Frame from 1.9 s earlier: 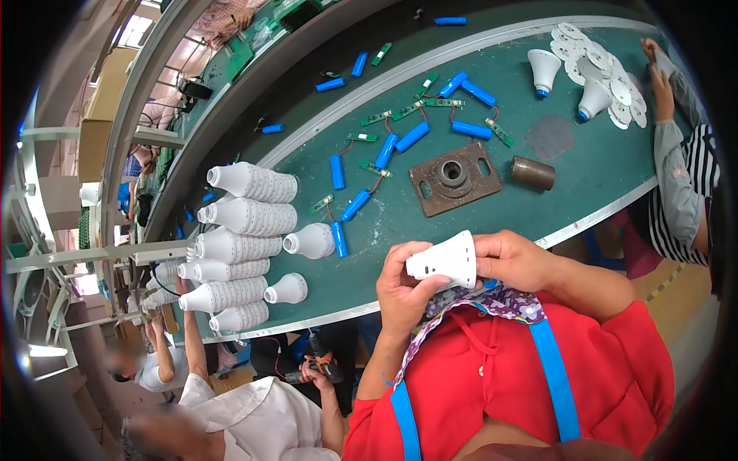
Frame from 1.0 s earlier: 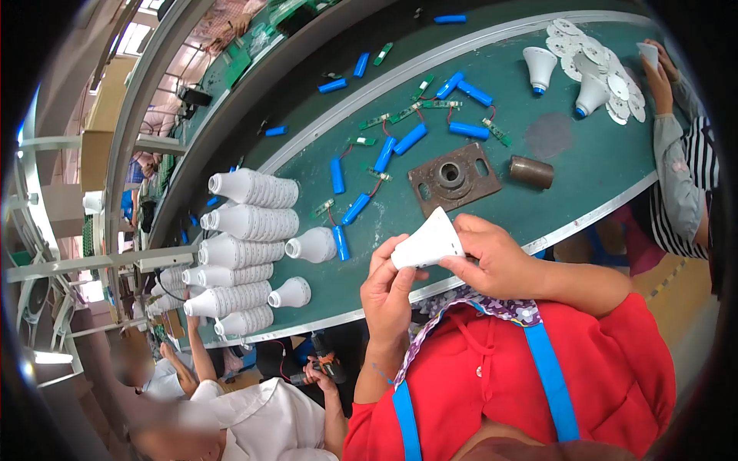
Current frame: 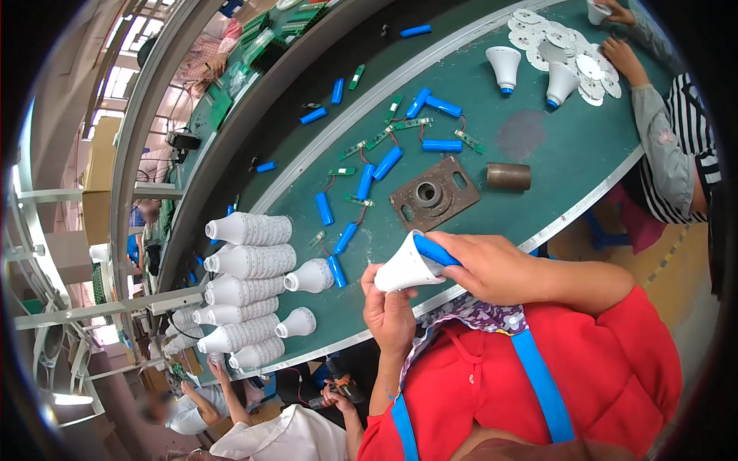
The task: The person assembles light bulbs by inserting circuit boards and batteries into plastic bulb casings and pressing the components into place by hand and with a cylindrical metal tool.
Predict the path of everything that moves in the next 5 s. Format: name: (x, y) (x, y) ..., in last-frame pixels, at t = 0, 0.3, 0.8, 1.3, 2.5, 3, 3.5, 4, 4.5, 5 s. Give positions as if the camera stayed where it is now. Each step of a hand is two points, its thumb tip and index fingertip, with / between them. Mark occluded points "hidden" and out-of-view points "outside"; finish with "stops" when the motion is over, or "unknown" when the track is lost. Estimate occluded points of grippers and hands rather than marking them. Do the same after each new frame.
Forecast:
white plastic bulb casing: (407, 264) (402, 276) (403, 284) (404, 280) (396, 180) (397, 166) (391, 157) (384, 163) (388, 172) (398, 190)
blue battery with circuit board: (436, 251) (432, 262) (419, 285) (399, 277) hidden (422, 186) (415, 181) (414, 183) (419, 190) (420, 190)
cylindrical metal tool: (509, 176) (509, 176) (509, 176) (509, 176) hidden hidden hidden hidden hidden (496, 162)
left hand: (394, 286)/(394, 275) (395, 293)/(397, 282) (388, 296)/(386, 280) (388, 281)/(384, 275) (402, 183)/(411, 168) (412, 181)/(415, 173) (412, 185)/(414, 171) (407, 183)/(413, 172) (407, 184)/(412, 171) (439, 216)/(398, 180)
right hand: (447, 273)/(433, 237) (448, 284)/(434, 247) (443, 298)/(438, 281) (432, 293)/(428, 276) (432, 198)/(432, 186) (440, 146)/(434, 138) (408, 177)/(400, 152) (406, 182)/(409, 177) (413, 181)/(416, 171) (496, 183)/(486, 144)

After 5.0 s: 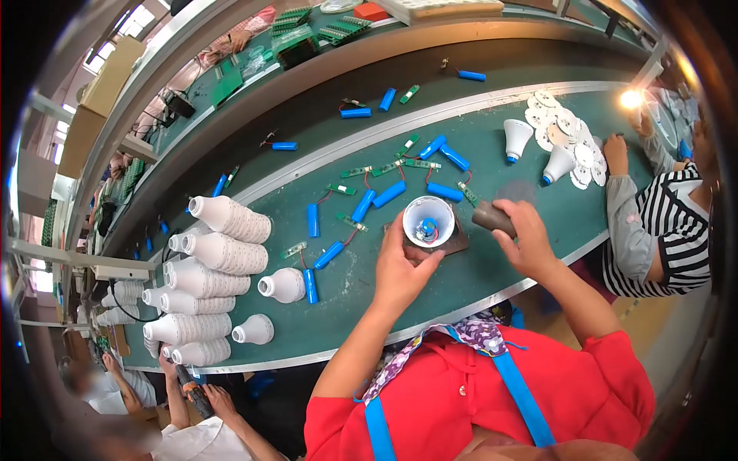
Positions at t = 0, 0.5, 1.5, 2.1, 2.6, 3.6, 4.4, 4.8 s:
white plastic bulb casing: (428, 222) (427, 219) (426, 220) (403, 187) (537, 164) (537, 149) stops
cylindrical metal tool: (494, 219) (438, 215) (439, 219) (496, 234) (502, 217) stops
blue battery with circuit board: (472, 76) (472, 76) (472, 76) (472, 76) (472, 76) (461, 63) (429, 312) (356, 316)
left hand: (440, 255)/(408, 213) (436, 243)/(419, 217) (436, 241)/(420, 215) (414, 199)/(412, 182) (537, 180)/(532, 152) (425, 206)/(417, 187) (269, 293)/(254, 283) (270, 292)/(260, 288)
right hand: (495, 237)/(498, 202) (456, 238)/(438, 203) (453, 239)/(441, 207) (500, 248)/(503, 223) (538, 236)/(545, 212) (472, 39)/(468, 42) (410, 272)/(398, 274) (329, 277)/(319, 277)

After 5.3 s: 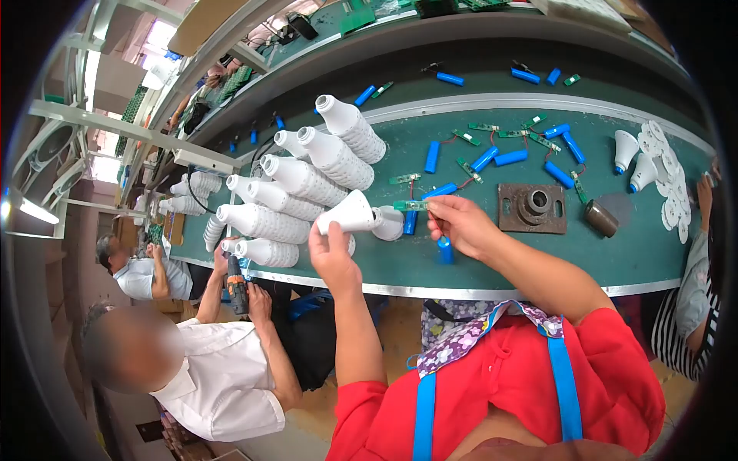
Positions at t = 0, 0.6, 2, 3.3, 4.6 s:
blue battery with circuit board: (445, 249) (509, 283) (521, 292) (527, 294) (521, 203)
white plastic bulb casing: (348, 214) (475, 248) (487, 260) (493, 254) (469, 231)
left hand: (333, 224)/(327, 212) (463, 258)/(452, 227) (479, 276)/(475, 245) (481, 271)/(471, 234) (447, 244)/(459, 231)
right hand: (431, 204)/(424, 207) (497, 255)/(487, 252) (505, 265)/(495, 263) (506, 263)/(494, 258) (525, 225)/(516, 219)

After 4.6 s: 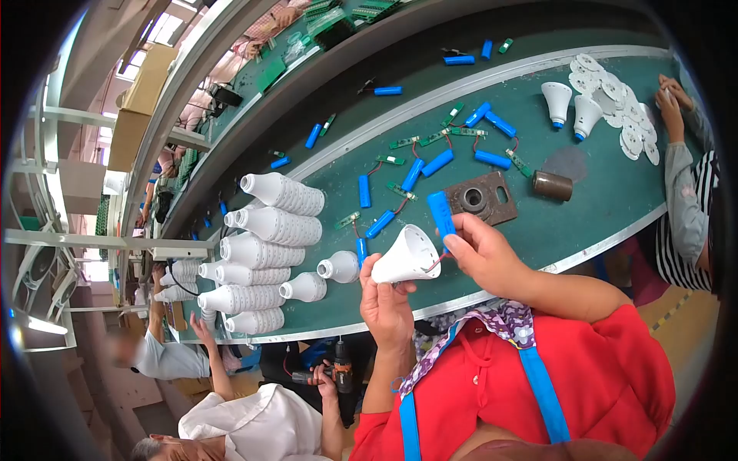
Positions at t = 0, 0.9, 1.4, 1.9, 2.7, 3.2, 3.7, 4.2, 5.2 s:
blue battery with circuit board: (442, 217) (435, 276) (427, 274) (476, 194) (477, 195) (475, 189) (475, 190) (474, 190) (476, 197)
white plastic bulb casing: (407, 257) (427, 271) (423, 284) (477, 190) (470, 189) (471, 191) (462, 189) (471, 190) (469, 197)
left hand: (380, 282)/(389, 265) (396, 286)/(404, 265) (408, 281)/(404, 266) (455, 204)/(459, 194) (468, 186)/(466, 176) (470, 187)/(465, 177) (467, 185)/(464, 176) stops
right hand: (446, 241)/(440, 235) (451, 289)/(445, 271) (459, 299)/(453, 278) (496, 207)/(495, 193) (481, 169)/(470, 151) (491, 165)/(482, 159) (488, 194)/(482, 179) (487, 131)/(479, 121) (487, 184)/(487, 181)

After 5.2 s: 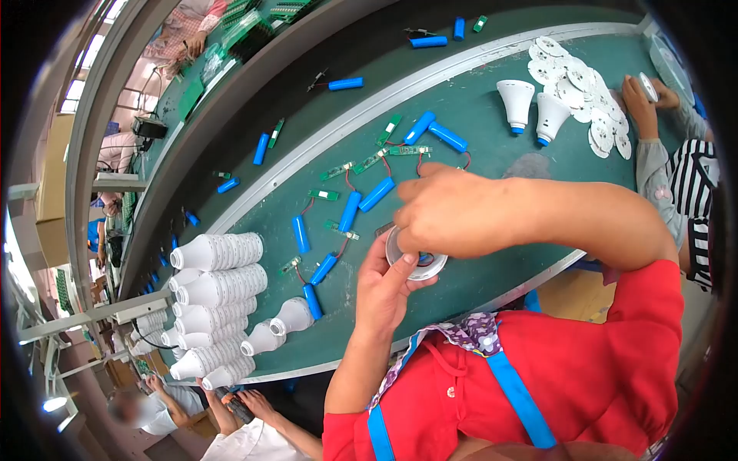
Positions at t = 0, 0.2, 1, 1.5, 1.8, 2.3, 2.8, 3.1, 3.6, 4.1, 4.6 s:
cylindrical metal tool: (512, 206) (512, 206) (512, 206) (512, 206) (512, 206) (512, 206) (512, 206) (506, 202) (447, 254) (433, 245) (443, 237)
blue battery with circuit board: (423, 258) (423, 257) (423, 250) (422, 249) (416, 243) stops
white plastic bulb casing: (415, 255) (415, 252) (416, 247) (416, 247) (420, 245) (421, 246) (421, 240) (421, 235) stops
left hand: (407, 251)/(406, 228) (409, 248)/(408, 225) (416, 249)/(412, 225) (414, 247)/(413, 225) (414, 249)/(413, 229) (410, 242)/(415, 228) (399, 251)/(407, 226) (437, 277)/(388, 234) (430, 259)/(405, 230) (428, 256)/(403, 226) (430, 261)/(405, 231)
right hand: (435, 244)/(434, 240) (437, 248)/(433, 241) (441, 246)/(423, 240) (438, 249)/(416, 238) (422, 245)/(408, 213) (416, 244)/(407, 223) (474, 248)/(466, 188) (512, 225)/(503, 190) (444, 292)/(405, 284) (443, 274)/(400, 255) (448, 275)/(419, 247)

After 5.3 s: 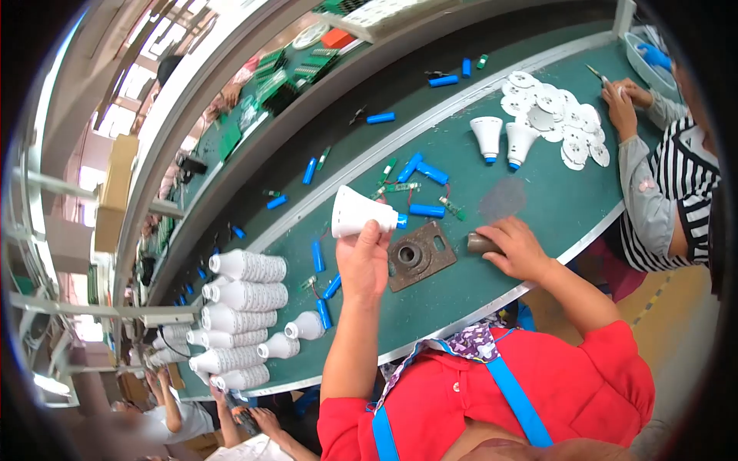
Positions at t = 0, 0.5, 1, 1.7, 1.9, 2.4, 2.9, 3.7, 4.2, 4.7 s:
white plastic bulb casing: (363, 214) (476, 169) (544, 166) (549, 151) stops
blue battery with circuit board: (443, 81) (443, 81) (443, 81) (457, 78) (452, 84) (486, 225) (481, 216) stops
blue battery with circuit board: (466, 68) (466, 68) (466, 68) (466, 68) (466, 68) (477, 70) (497, 30) (541, 122) (526, 142) (485, 191)
blue battery with circuit board: (381, 118) (381, 118) (381, 118) (381, 118) (381, 118) (381, 118) (403, 118) (464, 184) stops
blue battery with circuit board: (309, 171) (309, 171) (309, 171) (309, 171) (309, 171) (309, 171) (309, 171) (309, 171) (332, 162) (362, 313)
left hand: (371, 223)/(355, 199) (500, 186)/(472, 150) (558, 185)/(537, 148) (454, 77)/(460, 64) (447, 80)/(450, 73) (481, 210)/(496, 202) (401, 111)/(407, 99) (381, 149)/(380, 134) (337, 159)/(328, 153) (361, 311)/(345, 297)
right hand: (490, 257)/(482, 232) (508, 256)/(510, 223) (537, 231)/(544, 207) (523, 74)/(521, 64) (499, 61)/(482, 46) (486, 66)/(482, 58) (500, 24)/(490, 31) (547, 119)/(535, 119) (526, 137)/(516, 138) (480, 199)/(469, 200)

